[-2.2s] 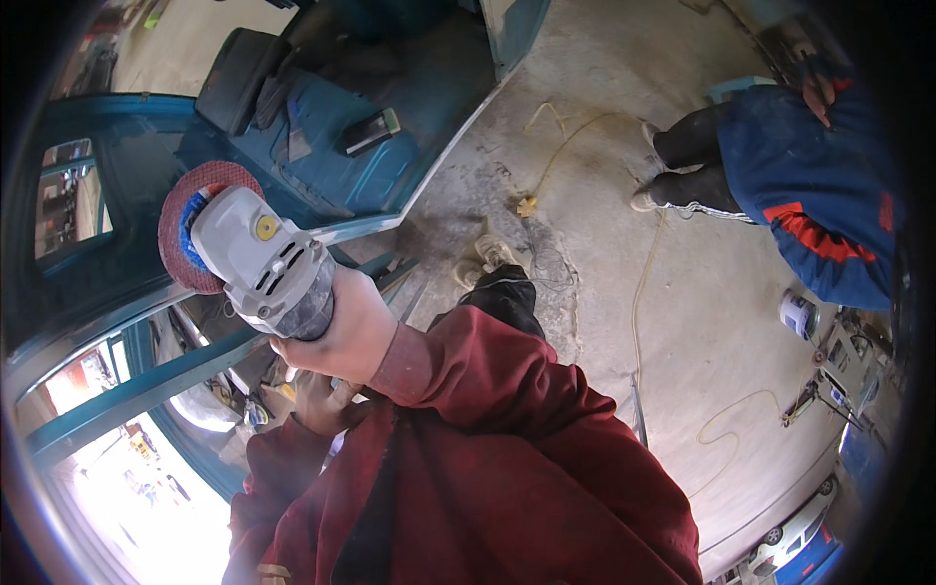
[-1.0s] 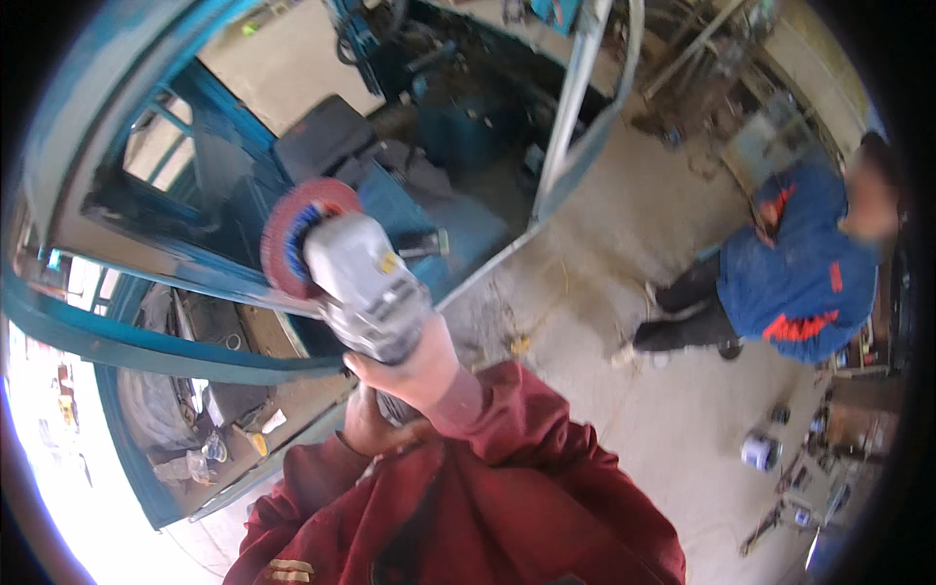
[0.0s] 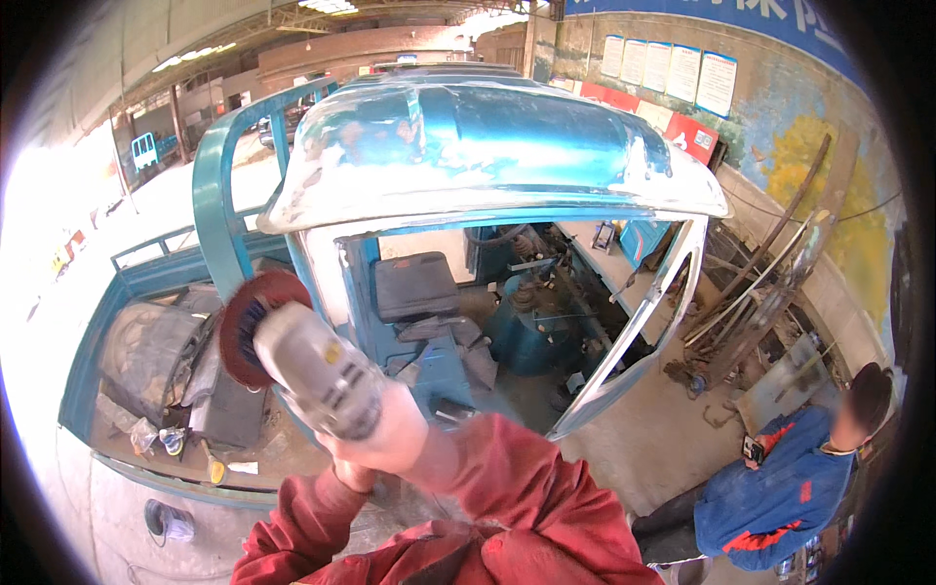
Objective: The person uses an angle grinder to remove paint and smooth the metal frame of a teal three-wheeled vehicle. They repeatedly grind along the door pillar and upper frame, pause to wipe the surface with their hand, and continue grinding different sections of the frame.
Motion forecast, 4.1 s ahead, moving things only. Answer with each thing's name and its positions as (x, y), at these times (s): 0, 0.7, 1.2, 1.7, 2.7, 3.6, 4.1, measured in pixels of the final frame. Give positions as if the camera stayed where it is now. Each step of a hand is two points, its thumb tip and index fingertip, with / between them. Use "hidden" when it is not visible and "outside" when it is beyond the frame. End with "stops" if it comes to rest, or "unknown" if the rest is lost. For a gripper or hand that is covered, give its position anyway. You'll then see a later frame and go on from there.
gray angle grinder with red disc: (319, 373) (312, 390) (358, 426) (369, 441) (357, 444) (408, 418) (405, 422)
right hand: (326, 438)/(313, 392) (317, 444)/(310, 413) (355, 477)/(345, 445) (357, 493)/(348, 471) (349, 485)/(343, 463) (384, 455)/(387, 419) (385, 450)/(388, 418)

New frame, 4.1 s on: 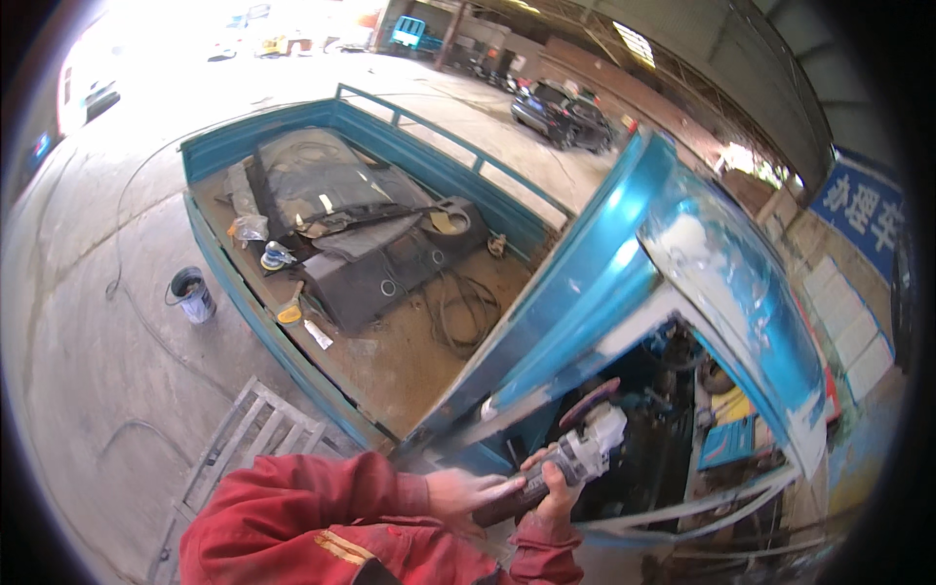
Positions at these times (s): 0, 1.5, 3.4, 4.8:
gray angle grinder with red disc: (572, 456) (555, 424) (567, 410) (573, 405)
left hand: (477, 534)/(523, 481) (521, 470)/(513, 477) (537, 458)/(527, 459) (543, 455)/(530, 457)
right hand: (549, 467)/(561, 444) (537, 440)/(539, 423) (547, 422)/(552, 411) (555, 418)/(559, 406)

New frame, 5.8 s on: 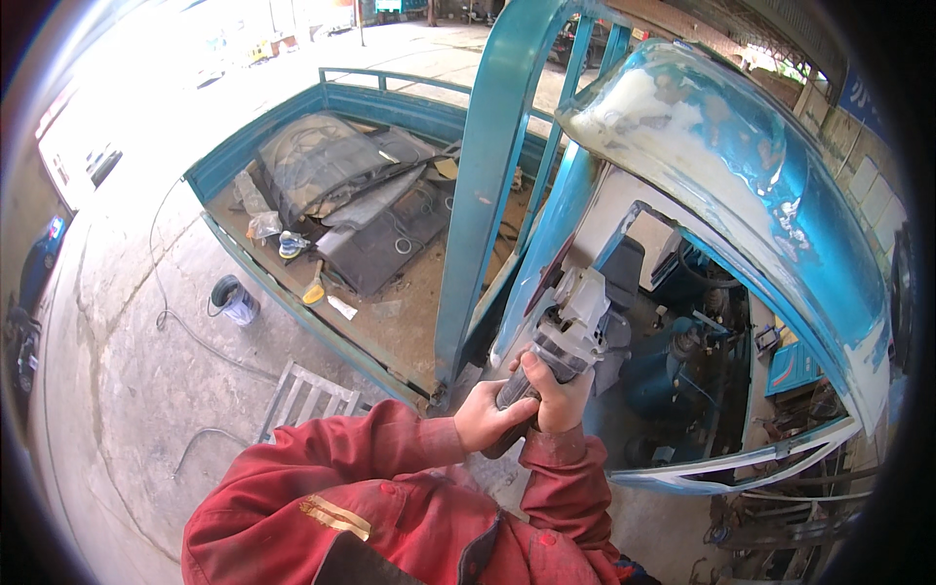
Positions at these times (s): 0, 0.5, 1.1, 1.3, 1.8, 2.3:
gray angle grinder with red disc: (563, 335) (570, 327) (578, 315) (581, 311) (590, 296) (597, 291)
left hand: (534, 404)/(532, 402) (538, 398)/(538, 395) (542, 392)/(544, 385) (544, 390)/(546, 382) (551, 381)/(556, 369) (555, 377)/(559, 364)
right hand: (528, 356)/(539, 339) (534, 349)/(543, 329) (538, 338)/(547, 322) (538, 336)/(549, 320) (544, 325)/(557, 305) (549, 320)/(562, 299)

